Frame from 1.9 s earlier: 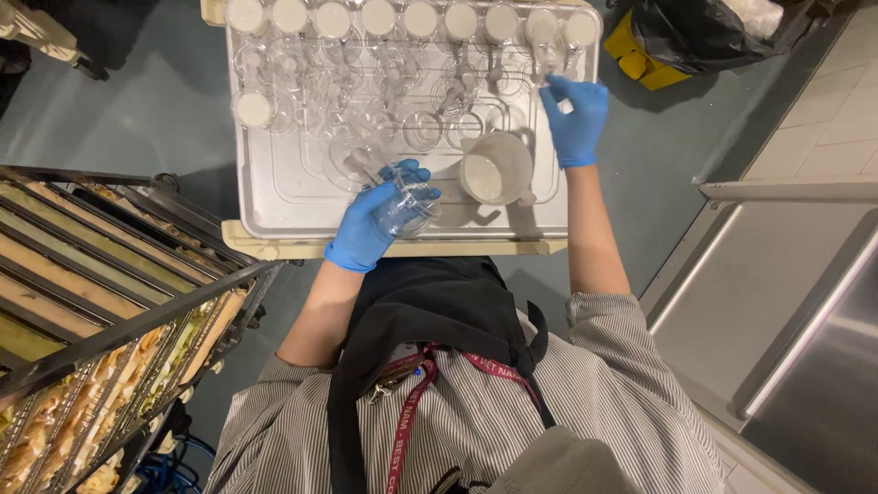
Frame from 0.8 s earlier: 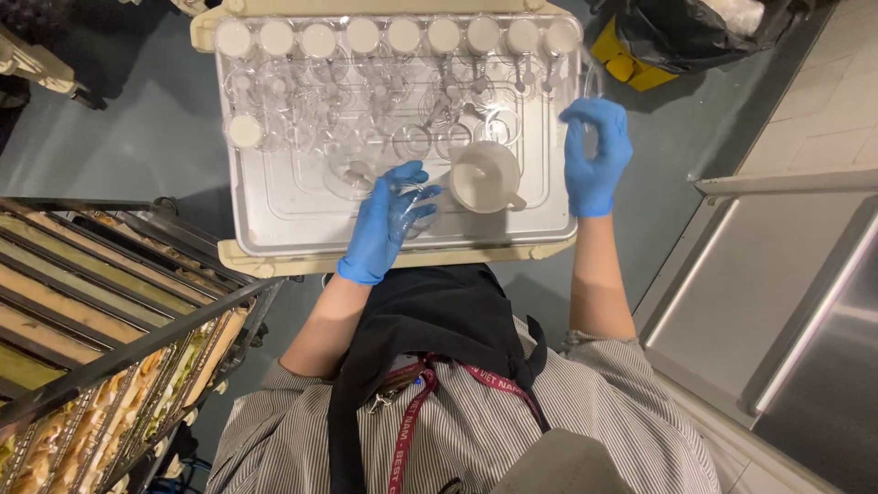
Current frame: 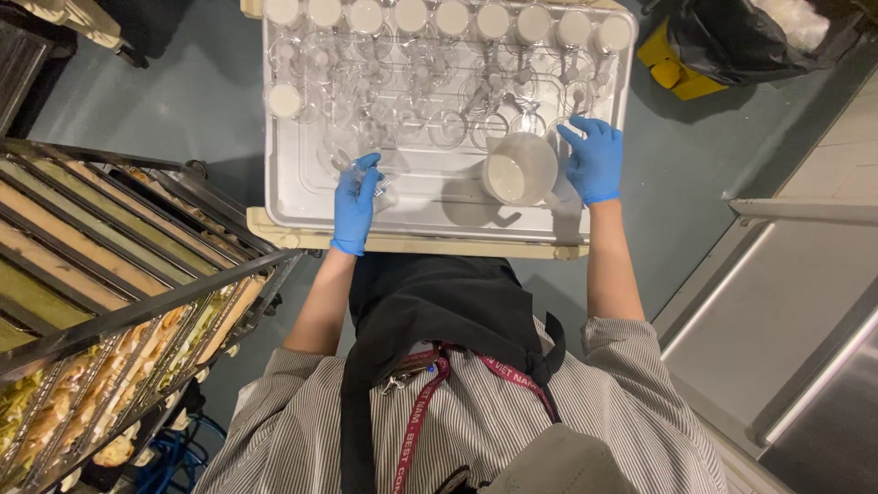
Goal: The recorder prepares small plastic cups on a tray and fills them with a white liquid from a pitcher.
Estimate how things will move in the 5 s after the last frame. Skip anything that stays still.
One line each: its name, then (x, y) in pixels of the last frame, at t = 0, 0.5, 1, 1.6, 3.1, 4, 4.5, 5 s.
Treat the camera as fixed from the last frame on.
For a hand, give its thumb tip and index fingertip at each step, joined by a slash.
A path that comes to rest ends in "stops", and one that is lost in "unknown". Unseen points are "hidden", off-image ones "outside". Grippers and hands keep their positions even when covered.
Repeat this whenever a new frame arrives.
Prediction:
stack of clear lidded cups: (365, 182) (424, 202) (425, 217) (393, 212) (383, 197) (419, 241) (325, 177) (340, 182)
clear plastic lidded cup: hidden (453, 227) (495, 208) (621, 117) hidden (579, 376) stops
left hand: (373, 173)/(374, 158) (438, 212)/(451, 190) (437, 230)/(437, 225) (396, 204)/(422, 183) (394, 200)/(410, 213) (428, 229)/(447, 224) (314, 167)/(304, 165) (335, 195)/(292, 212)
right hand: (578, 151)/(564, 126) (451, 257)/(446, 230) (510, 247)/(507, 238) (592, 145)/(599, 132) (629, 143)/(655, 118) (562, 263)/(562, 251) (480, 287)/(473, 277) (625, 267)/(622, 255)

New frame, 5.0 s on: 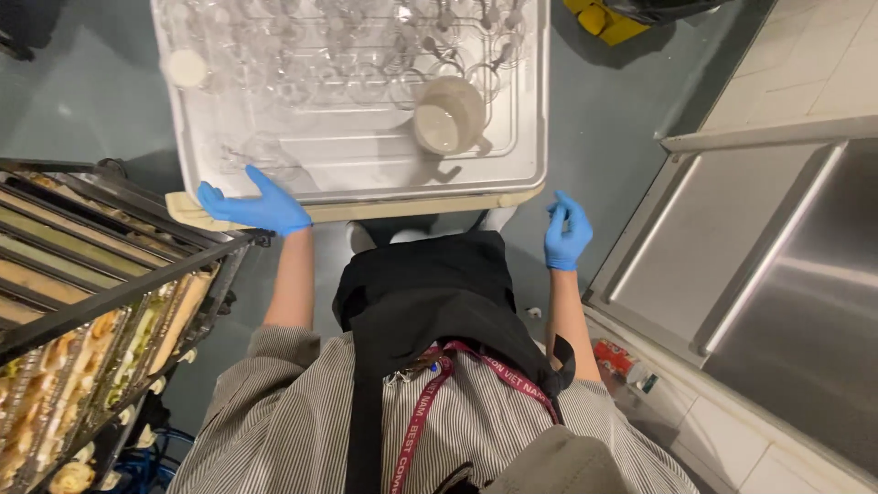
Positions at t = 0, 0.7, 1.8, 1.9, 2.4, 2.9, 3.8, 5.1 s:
clear plastic lidded cup: (534, 312) (534, 312) (534, 312) (534, 312) (496, 201) (564, 160) (588, 267) hidden
left hand: (258, 168)/(210, 191) (543, 173)/(532, 167) (583, 267)/(578, 265) (565, 257)/(560, 255) (535, 262)/(530, 262) (590, 255)/(584, 252) (592, 265)/(565, 267) (243, 142)/(215, 143)
right hand: (561, 205)/(557, 193) (643, 109)/(644, 107) (546, 212)/(536, 213) (530, 207)/(518, 210) (495, 195)/(489, 194) (563, 168)/(565, 160) (596, 265)/(582, 242) (478, 138)/(478, 138)

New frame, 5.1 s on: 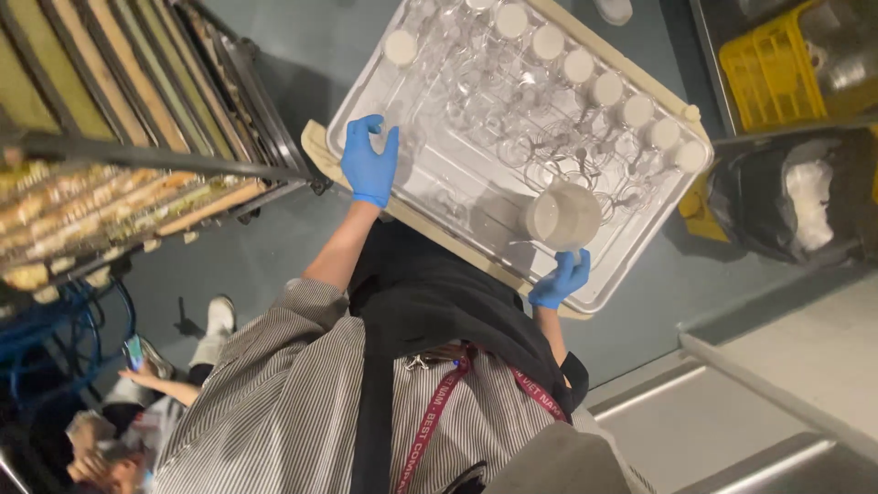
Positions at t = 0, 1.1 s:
translucent plastic pitcher: (564, 218) (481, 137)
left hand: (398, 135)/(379, 121) (396, 80)/(410, 67)
right hand: (568, 253)/(567, 253) (474, 128)/(473, 143)

